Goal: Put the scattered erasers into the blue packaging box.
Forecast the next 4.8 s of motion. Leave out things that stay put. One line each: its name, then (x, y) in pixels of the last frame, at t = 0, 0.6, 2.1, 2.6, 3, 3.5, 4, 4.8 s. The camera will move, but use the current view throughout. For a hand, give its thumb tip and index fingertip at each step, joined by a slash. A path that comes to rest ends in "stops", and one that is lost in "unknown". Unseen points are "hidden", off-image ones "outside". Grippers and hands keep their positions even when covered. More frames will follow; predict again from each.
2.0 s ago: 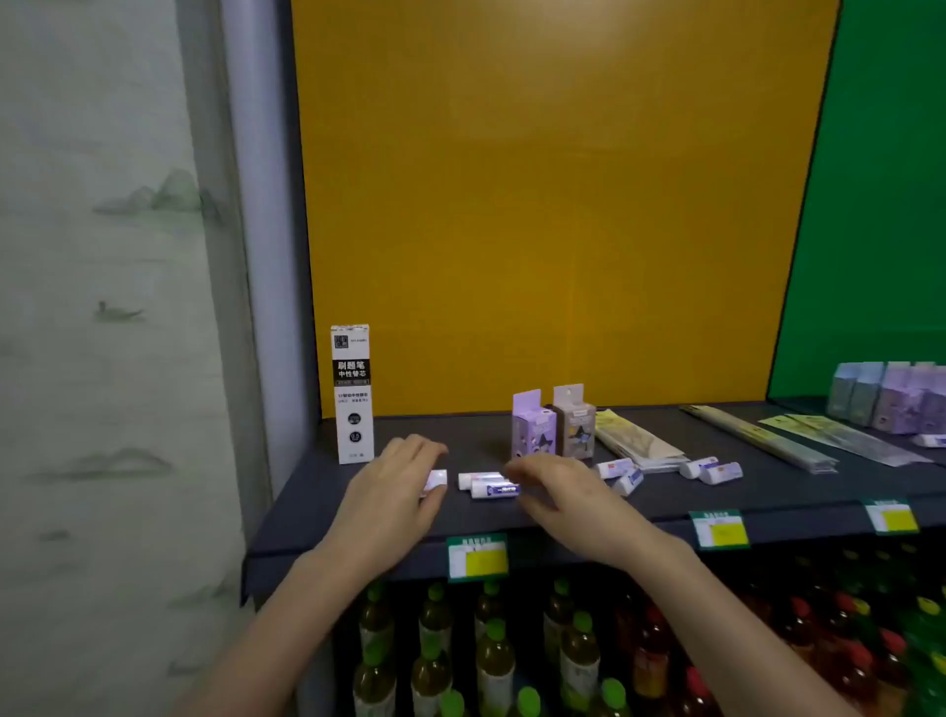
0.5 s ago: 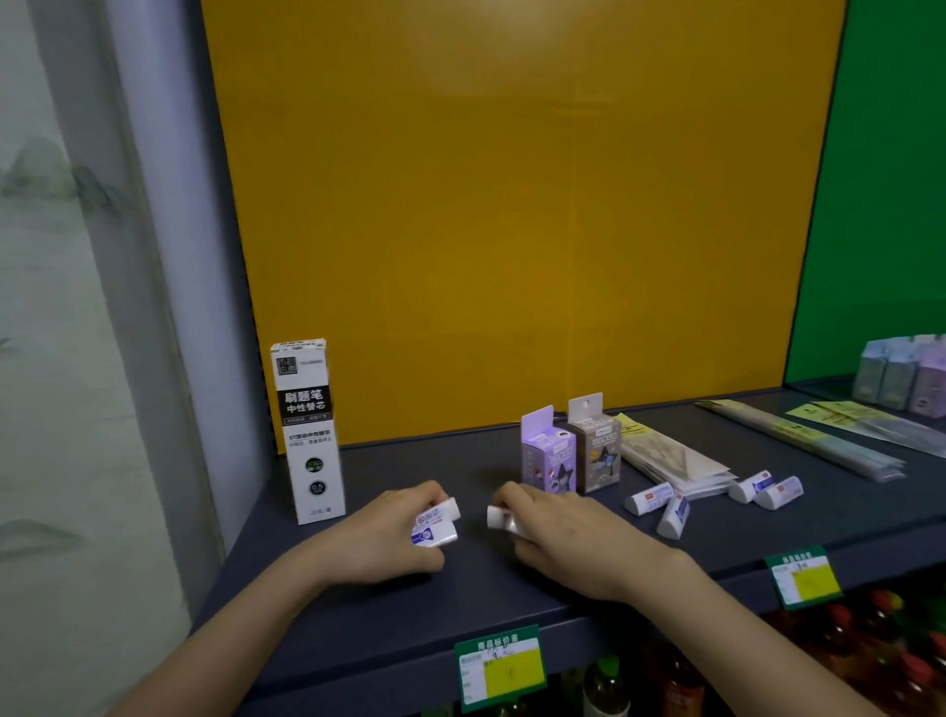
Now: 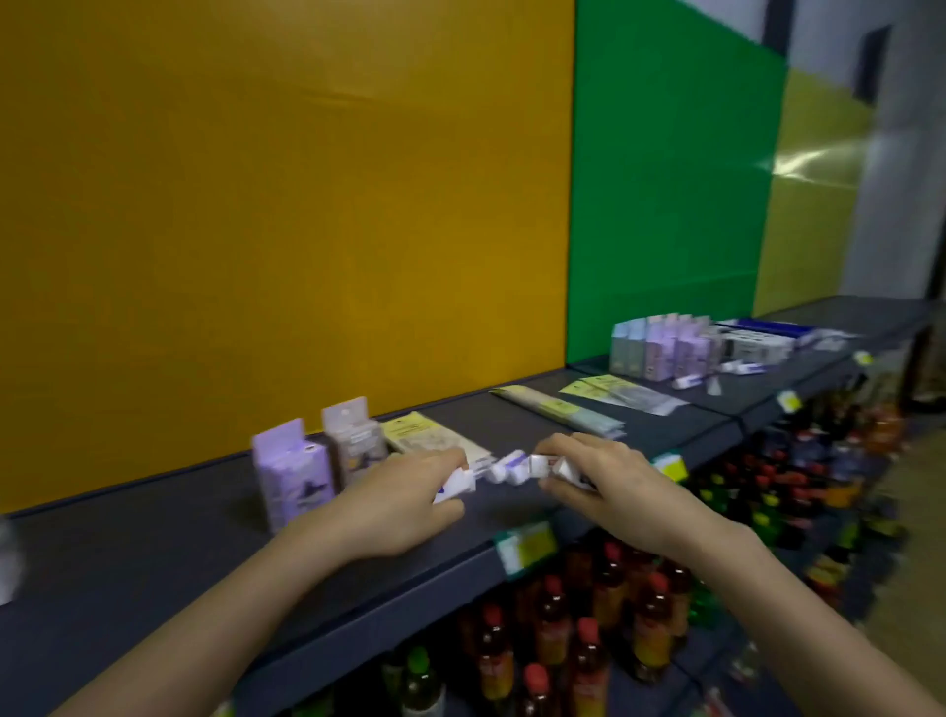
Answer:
pair of white and blue erasers: (455, 483) (842, 444) (814, 313) (758, 309) (734, 316) (730, 323) (735, 320) (753, 313)
pair of white and blue erasers: (562, 470) outside (851, 310) (776, 305) (754, 310) (745, 318) (745, 316) (761, 314)
left hand: (466, 494)/(457, 486) (845, 449)/(835, 444) (826, 315)/(805, 319) (766, 312)/(753, 312) (744, 320)/(731, 317) (741, 327)/(729, 324) (744, 324)/(736, 323) (759, 317)/(754, 315)
right hand: (536, 471)/(527, 458) (929, 450)/(926, 445) (848, 312)/(837, 310) (776, 307)/(767, 306) (754, 316)/(746, 315) (747, 324)/(735, 321) (746, 321)/(738, 322) (764, 311)/(754, 316)

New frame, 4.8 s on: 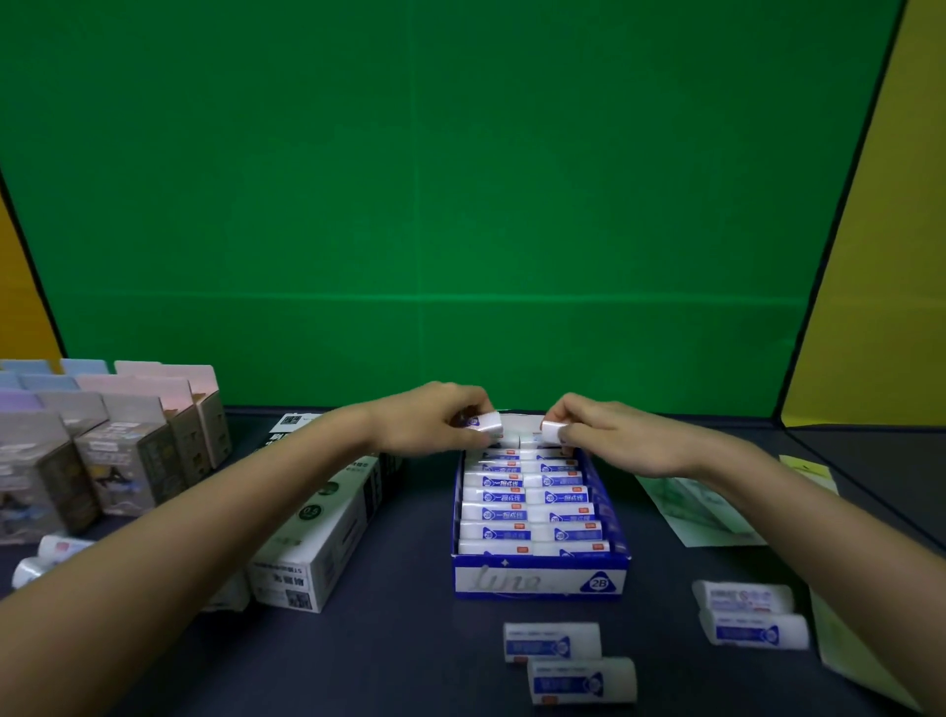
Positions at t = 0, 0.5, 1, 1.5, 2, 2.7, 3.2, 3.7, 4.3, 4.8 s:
pair of white and blue erasers: (485, 424) (509, 440) (502, 448) (503, 447) (502, 447) hidden hidden hidden hidden hidden
pair of white and blue erasers: (554, 432) (551, 428) (546, 429) (541, 443) (540, 447) hidden hidden hidden hidden hidden
pair of white and blue erasers: (568, 662) (568, 662) (568, 662) (568, 662) (568, 662) (568, 662) (585, 660) (576, 647) (534, 573) (485, 434)
pair of white and blue erasers: (749, 615) (749, 615) (749, 615) (749, 615) (749, 615) (749, 615) (743, 608) (732, 590) (675, 479) (571, 434)
left hand: (496, 440)/(488, 431) (522, 461)/(519, 435) (512, 465)/(501, 439) (501, 445)/(498, 441) (494, 444)/(497, 439) (561, 477)/(555, 483) (643, 705)/(589, 623) (628, 696)/(570, 636) (598, 631)/(554, 584) (513, 473)/(497, 446)
right hand: (546, 428)/(541, 431) (543, 437)/(531, 417) (540, 441)/(528, 419) (537, 452)/(525, 428) (555, 445)/(538, 441) (655, 469)/(630, 460) (732, 643)/(713, 593) (719, 617)/(751, 611) (662, 502)/(673, 496) (554, 440)/(553, 432)

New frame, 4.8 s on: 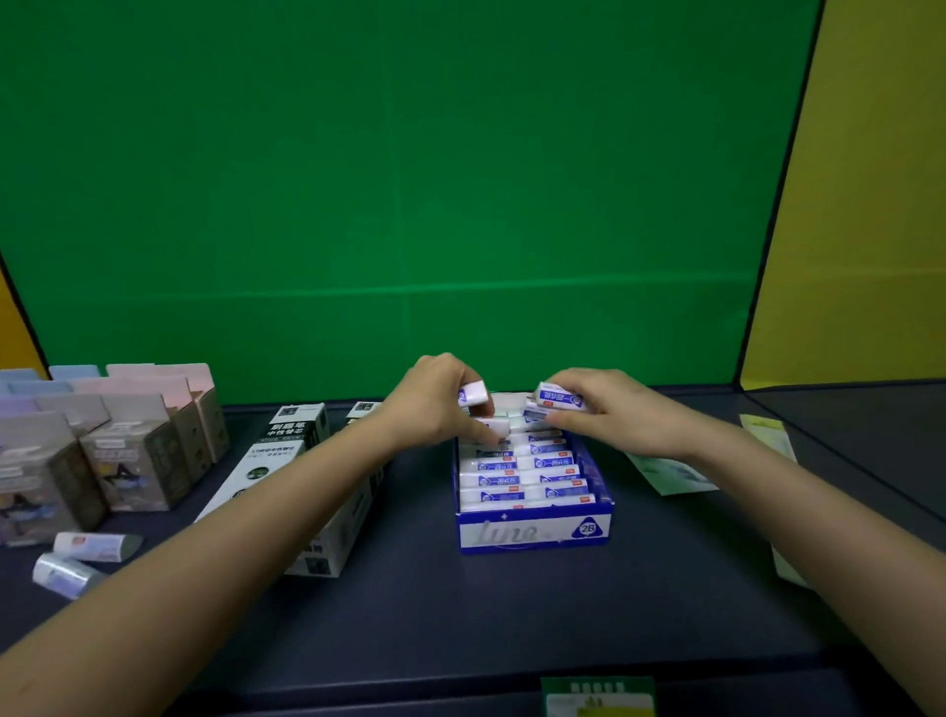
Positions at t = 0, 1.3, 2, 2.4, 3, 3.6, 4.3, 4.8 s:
pair of white and blue erasers: (476, 408) (480, 422) (472, 405) (493, 419) (493, 449) (492, 451) (495, 449) hidden
pair of white and blue erasers: (554, 404) (538, 425) (540, 413) (546, 409) (545, 435) (537, 445) (533, 447) hidden
left hand: (504, 440)/(487, 418) (488, 429)/(479, 430) (508, 415)/(459, 414) (505, 427)/(491, 420) (495, 448)/(504, 433) (492, 443)/(501, 430) (492, 439)/(500, 444) (579, 409)/(576, 398)
right hand: (539, 408)/(537, 402) (526, 427)/(511, 409) (524, 418)/(525, 415) (540, 418)/(525, 403) (538, 437)/(523, 415) (539, 437)/(528, 430) (536, 438)/(529, 433) (674, 396)/(656, 393)

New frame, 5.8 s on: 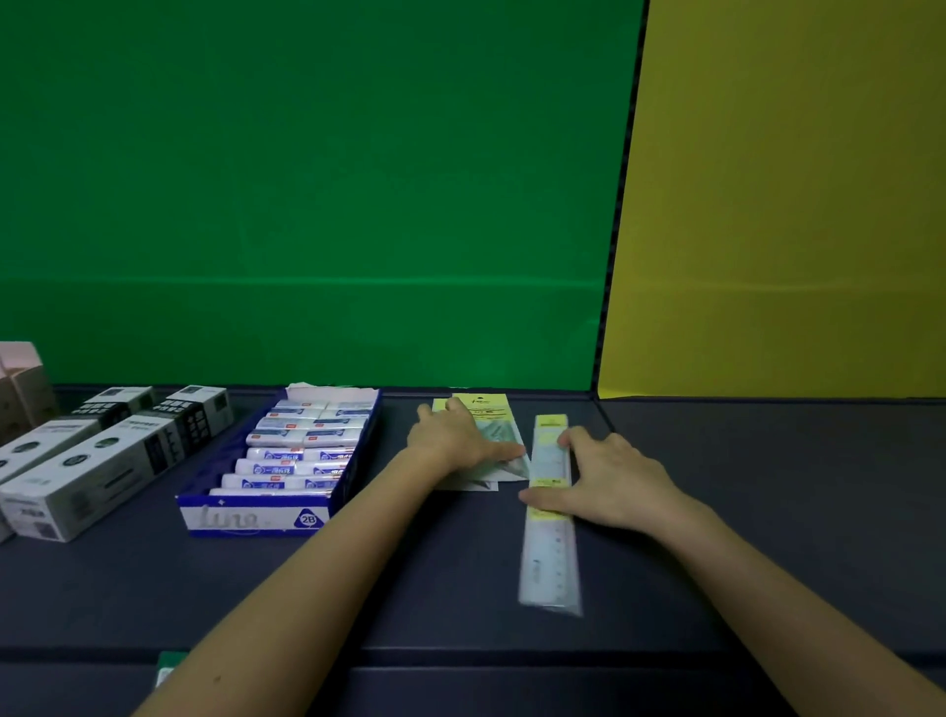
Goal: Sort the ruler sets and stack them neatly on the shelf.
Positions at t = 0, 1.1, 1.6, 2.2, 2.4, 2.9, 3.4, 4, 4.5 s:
packs of triangle rulers: (485, 438) (478, 450) (359, 429) outside outside outside outside outside outside
packs of straight rulers: (550, 514) (618, 490) (544, 464) outside outside outside outside outside outside
left hand: (527, 448)/(449, 403) (501, 464)/(477, 437) (374, 446)/(358, 405) outside outside outside outside outside outside
right hand: (518, 488)/(557, 437) (580, 478)/(619, 482) (505, 435)/(504, 448) outside outside outside outside outside outside

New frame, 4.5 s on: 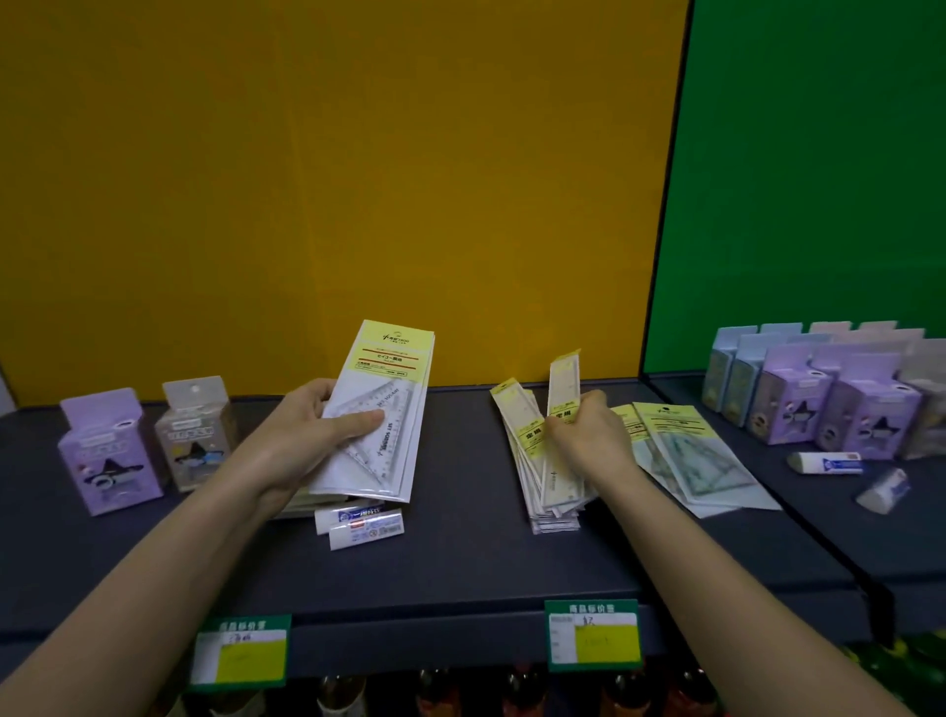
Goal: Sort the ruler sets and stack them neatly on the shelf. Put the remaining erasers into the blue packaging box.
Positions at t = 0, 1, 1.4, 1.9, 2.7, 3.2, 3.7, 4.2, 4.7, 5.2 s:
packs of triangle rulers: (375, 412) (370, 420) (308, 405) (300, 417) (321, 425) (327, 447) (317, 451) (320, 452) (302, 453) (302, 453)
left hand: (386, 416)/(375, 392) (378, 423)/(366, 400) (315, 410)/(307, 394) (299, 414)/(291, 402) (305, 410)/(298, 394) (313, 428)/(288, 413) (291, 442)/(295, 456) (286, 438)/(297, 423) (228, 519)/(240, 455) (224, 546)/(229, 517)
right hand: (552, 414)/(575, 409) (540, 418)/(557, 415) (497, 378)/(508, 371) (329, 420)/(336, 450) (347, 437)/(374, 457) (354, 436)/(364, 463) (349, 454)/(350, 483) (357, 434)/(358, 442) (337, 543)/(322, 495) (345, 545)/(354, 512)

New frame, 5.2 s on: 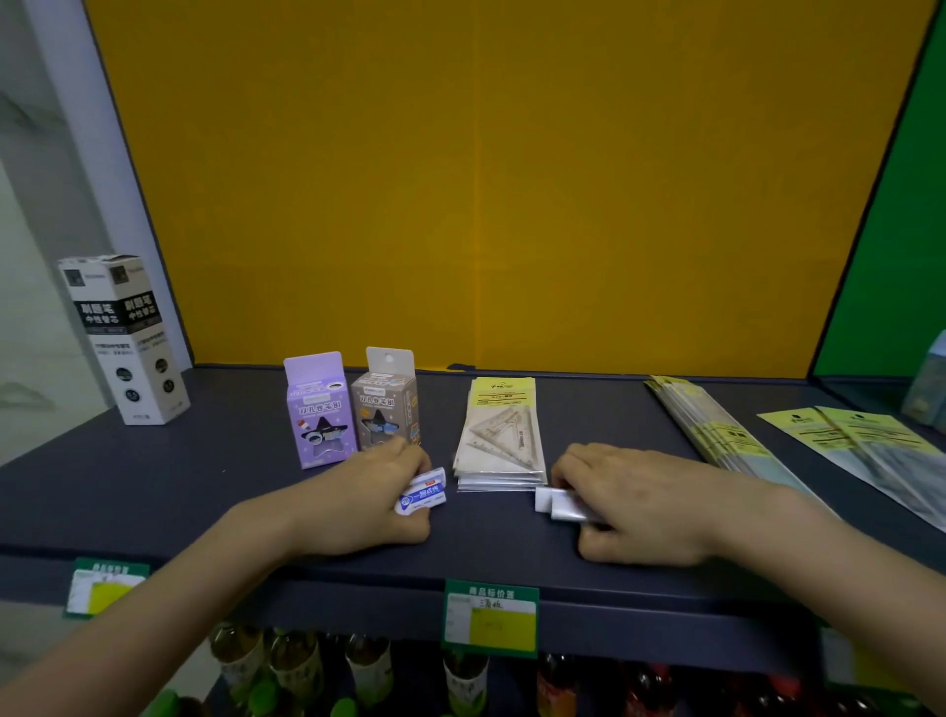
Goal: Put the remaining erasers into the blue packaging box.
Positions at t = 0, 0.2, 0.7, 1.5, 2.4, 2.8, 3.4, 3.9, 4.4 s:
pair of white and blue erasers: (423, 491) (418, 485) (476, 449) outside outside outside outside outside outside
pair of white and blue erasers: (565, 504) (562, 496) (635, 457) outside outside outside outside outside outside
left hand: (438, 510)/(433, 483) (426, 501)/(432, 481) (517, 466)/(512, 446) outside outside outside outside outside outside
right hand: (566, 524)/(563, 493) (558, 505)/(572, 492) (624, 471)/(647, 480) outside outside outside outside outside outside

